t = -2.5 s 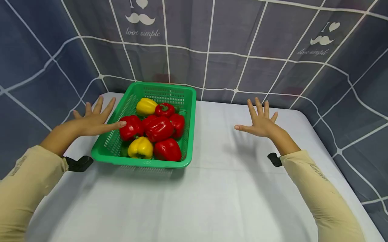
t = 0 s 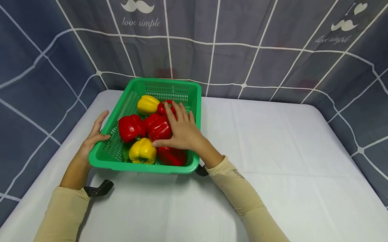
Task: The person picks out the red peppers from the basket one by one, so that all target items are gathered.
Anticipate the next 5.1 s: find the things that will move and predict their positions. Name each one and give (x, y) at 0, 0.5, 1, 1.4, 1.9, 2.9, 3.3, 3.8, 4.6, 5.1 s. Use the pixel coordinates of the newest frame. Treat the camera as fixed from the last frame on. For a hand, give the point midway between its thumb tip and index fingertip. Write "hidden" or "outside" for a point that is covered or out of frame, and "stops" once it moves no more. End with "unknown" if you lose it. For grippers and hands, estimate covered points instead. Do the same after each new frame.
red bell pepper: (159, 128) (159, 128) (159, 128) (160, 128) (163, 124) (203, 104) (218, 103) (220, 105) (218, 108) (217, 112)
right hand: (157, 121) (152, 123) (154, 125) (155, 126) (159, 122) (205, 102) (221, 103) (221, 104) (219, 108) (219, 112)

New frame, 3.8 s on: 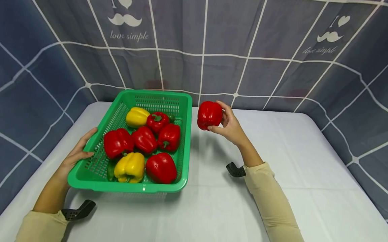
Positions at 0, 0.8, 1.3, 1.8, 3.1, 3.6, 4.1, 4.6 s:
red bell pepper: (210, 116) (209, 118) (208, 122) (207, 127) stops
right hand: (211, 114) (210, 118) (210, 122) (208, 126) (210, 130) (211, 129) (211, 129) (213, 126)

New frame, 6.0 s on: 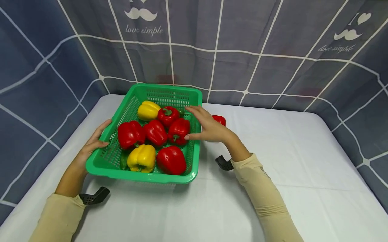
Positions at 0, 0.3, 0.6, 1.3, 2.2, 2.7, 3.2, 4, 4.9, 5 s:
red bell pepper: (171, 161) (171, 161) (171, 161) (170, 160) (167, 156) (167, 156) (167, 155) (167, 144) (189, 129) (193, 128)
right hand: (183, 122) (174, 139) (169, 152) (166, 161) (161, 157) (162, 157) (161, 155) (162, 143) (187, 127) (191, 126)

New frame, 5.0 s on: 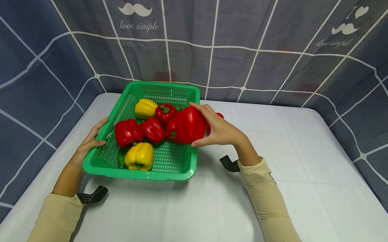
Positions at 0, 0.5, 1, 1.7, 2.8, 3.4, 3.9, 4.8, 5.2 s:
red bell pepper: (190, 126) (208, 118) (218, 114) (232, 110) (239, 116) (236, 120) (235, 124) stops
right hand: (188, 124) (206, 117) (216, 112) (229, 108) (236, 113) (234, 119) stops

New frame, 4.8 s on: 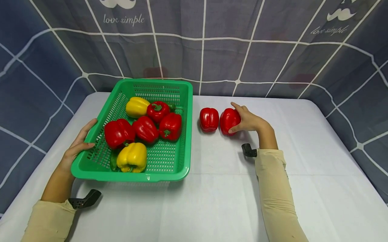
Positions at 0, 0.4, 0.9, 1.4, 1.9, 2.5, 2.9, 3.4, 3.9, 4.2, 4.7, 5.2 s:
right hand: (229, 117) (229, 116) (229, 114) (229, 110) (222, 106) (201, 106) (175, 107) (166, 115) (166, 122) (168, 125) (165, 120) (163, 116)

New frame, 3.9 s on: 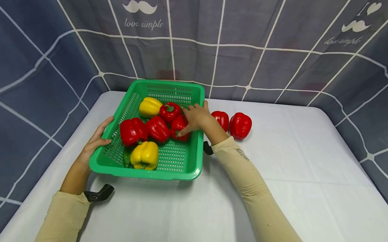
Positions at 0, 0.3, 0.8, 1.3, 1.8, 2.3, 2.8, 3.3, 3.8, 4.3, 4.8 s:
red bell pepper: (180, 128) (180, 128) (180, 126) (180, 122) (180, 120) (180, 116) (192, 107) (216, 96) (246, 105) (258, 113) (270, 117)
right hand: (178, 122) (180, 126) (177, 121) (176, 117) (175, 115) (177, 111) (190, 103) (218, 93) (248, 102) (261, 110) (272, 113)

